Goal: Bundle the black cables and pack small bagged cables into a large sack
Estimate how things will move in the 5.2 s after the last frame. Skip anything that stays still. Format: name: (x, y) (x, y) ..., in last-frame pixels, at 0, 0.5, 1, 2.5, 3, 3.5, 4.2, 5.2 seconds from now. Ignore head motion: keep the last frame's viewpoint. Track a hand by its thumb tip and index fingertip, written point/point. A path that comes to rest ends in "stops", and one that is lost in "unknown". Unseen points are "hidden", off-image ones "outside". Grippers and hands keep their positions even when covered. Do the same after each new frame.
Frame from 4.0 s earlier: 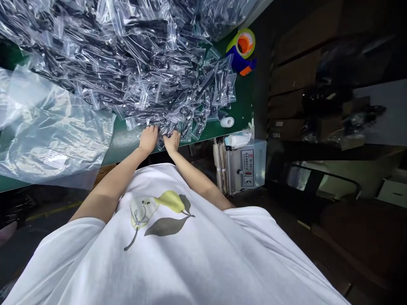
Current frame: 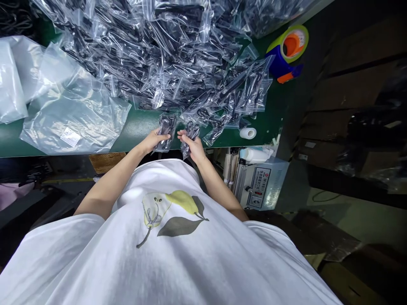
large clear plastic sack with white label: (76, 110) (76, 110) (72, 130) (84, 146) (101, 144) (76, 131) (103, 127) (103, 127)
bunch of small bagged black cables: (188, 141) (164, 136) (174, 145) (99, 153) hidden hidden hidden hidden
bunch of small bagged black cables: hidden hidden hidden hidden hidden hidden (212, 136) (196, 120)
left hand: (172, 136)/(171, 134) (165, 155)/(165, 141) (114, 88)/(110, 89) (99, 174)/(117, 156) (80, 195)/(106, 177) (58, 175)/(49, 152) (186, 128)/(184, 126) (180, 125)/(181, 114)
right hand: (180, 135)/(180, 132) (155, 144)/(158, 138) (167, 146)/(171, 144) (88, 153)/(96, 152) unknown

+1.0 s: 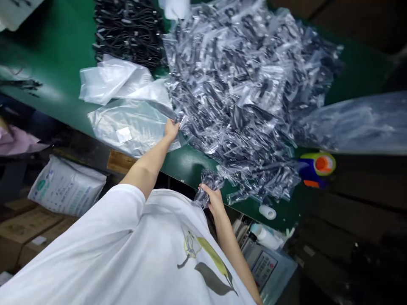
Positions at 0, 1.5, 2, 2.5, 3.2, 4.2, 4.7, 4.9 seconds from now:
large clear plastic sack with white label: (134, 127) (142, 148) (159, 155) (148, 135) (164, 141) stops
bunch of small bagged black cables: (209, 188) (151, 160) hidden hidden hidden hidden hidden hidden
bunch of small bagged black cables: hidden hidden hidden hidden (236, 196) (231, 175) (225, 185) (222, 186)
bunch of small bagged black cables: hidden hidden hidden hidden hidden (222, 169) (202, 177) (196, 189)
left hand: (186, 119)/(181, 117) (159, 185)/(172, 175) (140, 197)/(160, 190) (135, 170)/(147, 151) (220, 177)/(219, 174) (216, 172)/(220, 163) (197, 179)/(202, 171) (192, 190)/(200, 183)
right hand: (202, 185)/(205, 184) (145, 155)/(148, 157) unknown

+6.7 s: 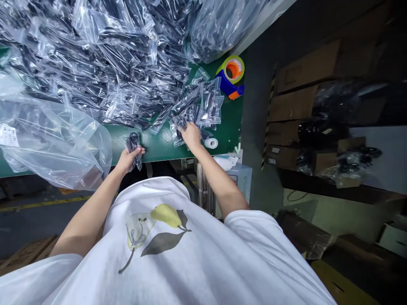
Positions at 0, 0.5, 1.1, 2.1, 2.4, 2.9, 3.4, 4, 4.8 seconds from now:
large clear plastic sack with white label: (54, 140) (54, 140) (54, 140) (27, 163) (4, 172) outside (20, 156) (23, 152) (23, 152)
bunch of small bagged black cables: (179, 131) (178, 146) (136, 153) (34, 171) hidden hidden hidden hidden hidden
bunch of small bagged black cables: hidden hidden hidden hidden hidden hidden hidden (160, 133) (172, 137)
left hand: (142, 148)/(140, 148) (145, 149)/(148, 144) (136, 154)/(139, 148) (34, 183)/(34, 165) (12, 194)/(16, 184) outside (58, 188)/(70, 180) (134, 138)/(142, 130) (150, 124)/(153, 124)
right hand: (180, 131)/(180, 128) (170, 146)/(168, 144) (131, 165)/(134, 157) (19, 181)/(21, 177) (16, 180)/(15, 175) outside unknown

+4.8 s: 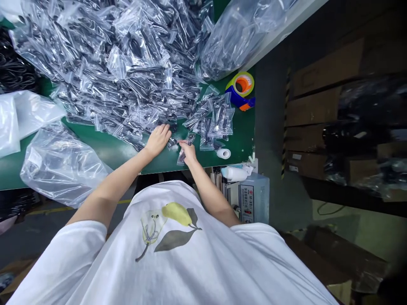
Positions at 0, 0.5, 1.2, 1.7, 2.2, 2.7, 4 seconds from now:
bunch of small bagged black cables: (185, 149) (194, 122) (163, 143) (158, 147) (159, 153) (140, 157) (147, 148)
bunch of small bagged black cables: (169, 138) (166, 148) (131, 148) (126, 154) (132, 157) (131, 162) (126, 156)
left hand: (165, 138)/(168, 138) (160, 151)/(163, 149) (130, 147)/(136, 142) (129, 156)/(135, 152) (137, 151)/(141, 152) (139, 164)/(139, 157) (127, 150)/(126, 146)
right hand: (178, 143)/(177, 144) (198, 122)/(190, 118) (165, 140)/(163, 144) (157, 148)/(154, 147) (154, 153)/(154, 149) (137, 158)/(141, 150) (141, 153)/(141, 148)

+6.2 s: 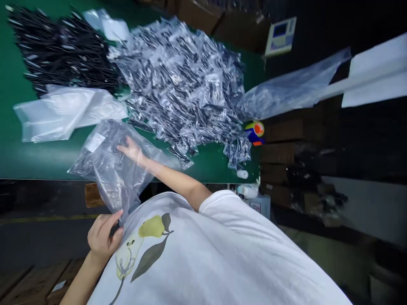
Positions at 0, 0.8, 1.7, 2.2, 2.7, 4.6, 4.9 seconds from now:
bunch of small bagged black cables: hidden (195, 161) (184, 157) (173, 152) (191, 160) (191, 179) (175, 179)
bunch of small bagged black cables: hidden (172, 144) (162, 158) (167, 171) hidden hidden hidden
left hand: (121, 221)/(124, 207) (176, 149)/(175, 145) (167, 158)/(165, 157) (164, 172)/(169, 168) unknown
right hand: (118, 148)/(121, 142) (200, 167)/(196, 165) (187, 153)/(183, 155) (175, 149)/(171, 153) (189, 151)/(185, 153) (184, 188)/(183, 182) (175, 187)/(175, 183)

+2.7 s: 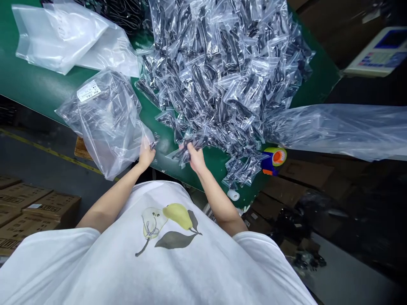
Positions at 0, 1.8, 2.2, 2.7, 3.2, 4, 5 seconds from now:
large clear plastic sack with white label: (107, 120) (107, 120) (112, 123) (93, 126) (92, 119) (113, 129) (113, 129)
bunch of small bagged black cables: (183, 154) (171, 173) (155, 166) (89, 121) hidden hidden hidden
small bagged black cable: hidden (171, 129) (171, 129) (171, 129) (171, 129) (172, 144) (184, 164)
right hand: (186, 144)/(181, 144) (158, 179)/(163, 172) (150, 173)/(153, 170) (80, 127)/(76, 122) unknown

